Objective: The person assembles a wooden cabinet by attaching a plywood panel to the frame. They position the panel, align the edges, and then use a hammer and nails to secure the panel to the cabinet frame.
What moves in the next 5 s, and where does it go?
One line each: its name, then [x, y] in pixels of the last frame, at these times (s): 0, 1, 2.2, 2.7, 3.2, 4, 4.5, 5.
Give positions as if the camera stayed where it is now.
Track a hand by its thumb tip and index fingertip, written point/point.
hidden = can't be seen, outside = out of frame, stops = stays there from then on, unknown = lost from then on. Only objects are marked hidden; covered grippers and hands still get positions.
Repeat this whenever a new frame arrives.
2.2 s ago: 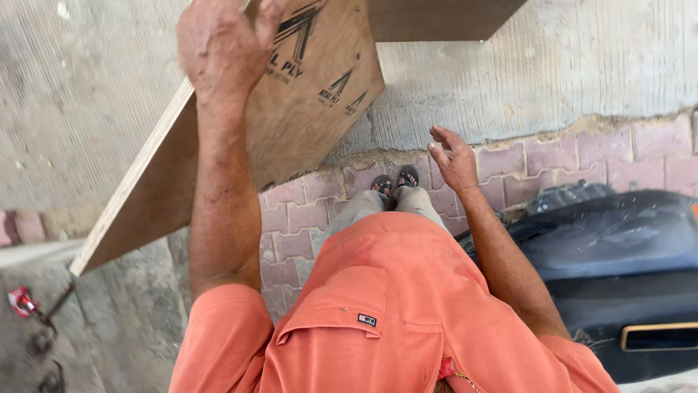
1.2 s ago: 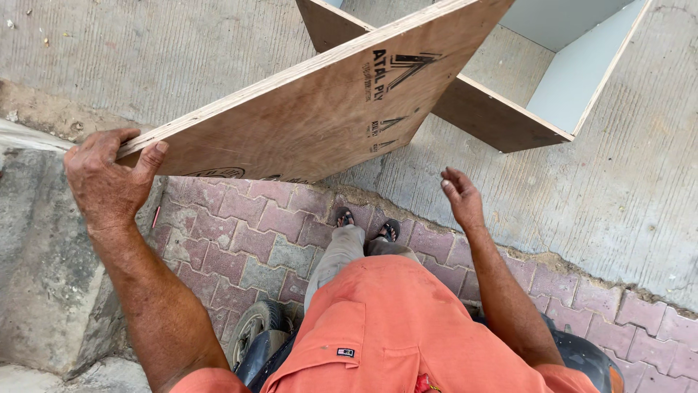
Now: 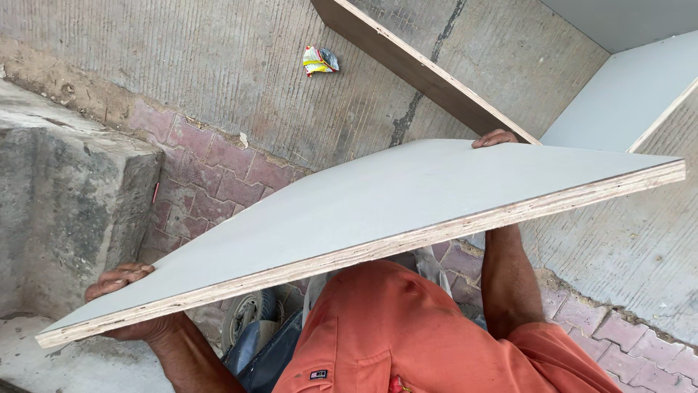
plywood panel with ATAL PLY logos: [382, 207] [552, 70] [454, 26] outside outside outside outside outside
left hand: [92, 309]/[128, 283] [247, 111]/[272, 87] [268, 104]/[277, 111] [292, 37]/[304, 60] [337, 70]/[326, 72] [335, 9]/[323, 9] [330, 7]/[320, 14] outside
right hand: [514, 160]/[488, 149] outside outside outside unknown

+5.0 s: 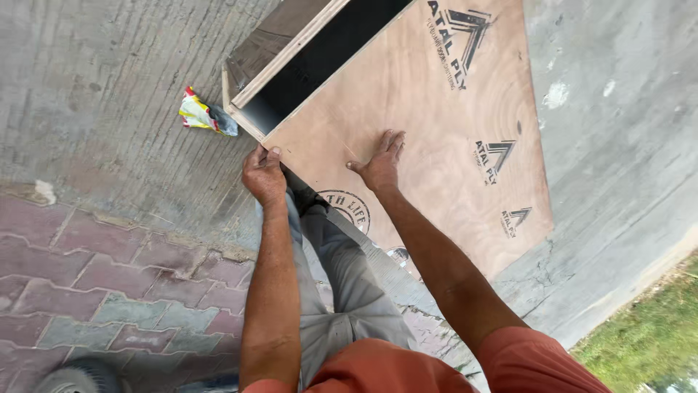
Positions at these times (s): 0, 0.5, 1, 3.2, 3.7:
plywood panel with ATAL PLY logos: [431, 136] [436, 144] [449, 146] [330, 50] [333, 19]
left hand: [276, 128]/[260, 119] [264, 130]/[252, 127] [277, 137]/[265, 144] outside outside
right hand: [341, 163]/[394, 124] [329, 161]/[381, 124] [329, 158]/[385, 130] [230, 163]/[227, 165] [212, 147]/[203, 148]

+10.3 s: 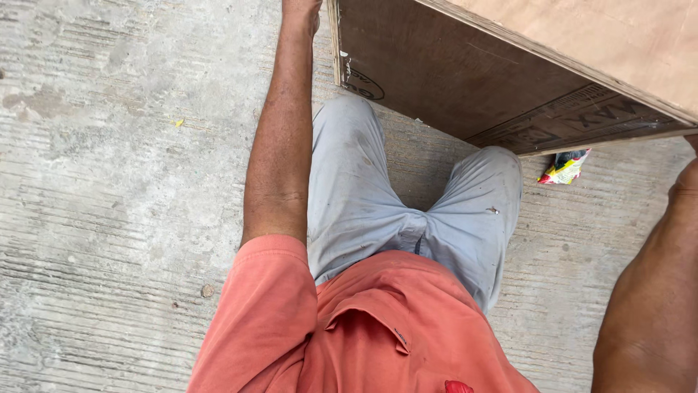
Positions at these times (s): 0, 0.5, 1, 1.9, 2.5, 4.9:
plywood panel with ATAL PLY logos: [611, 38] [614, 8] [504, 19] [489, 17] [481, 7] outside
right hand: outside outside outside outside outside [637, 143]/[645, 143]

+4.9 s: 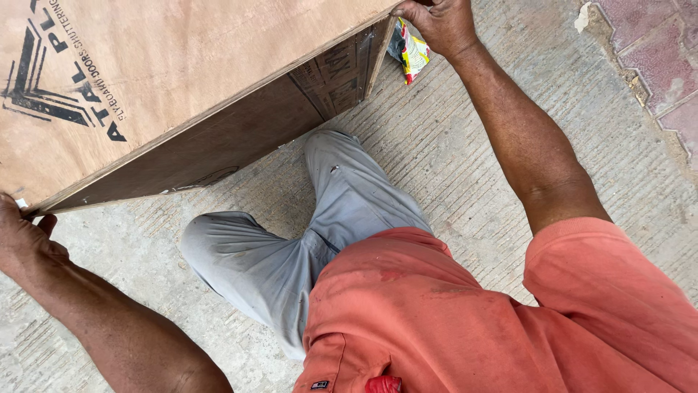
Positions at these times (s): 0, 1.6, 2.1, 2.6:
plywood panel with ATAL PLY logos: [153, 66] hidden outside [259, 33]

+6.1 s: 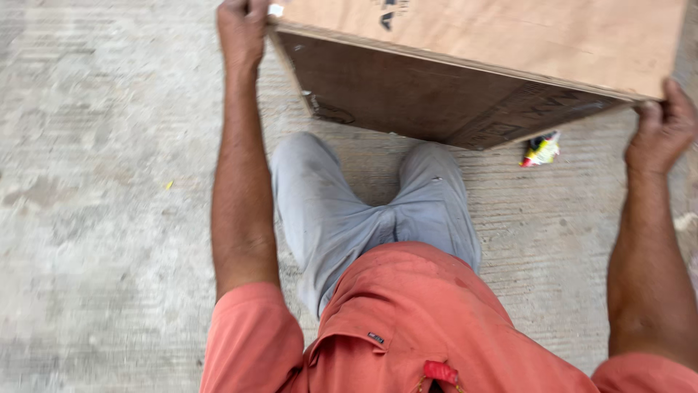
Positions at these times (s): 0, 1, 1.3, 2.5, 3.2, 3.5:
plywood panel with ATAL PLY logos: [502, 35] outside outside outside [489, 52] hidden
right hand: [650, 96]/[661, 73] [618, 103]/[637, 82] [614, 108]/[633, 89] [604, 110]/[625, 91] [609, 113]/[623, 96] unknown

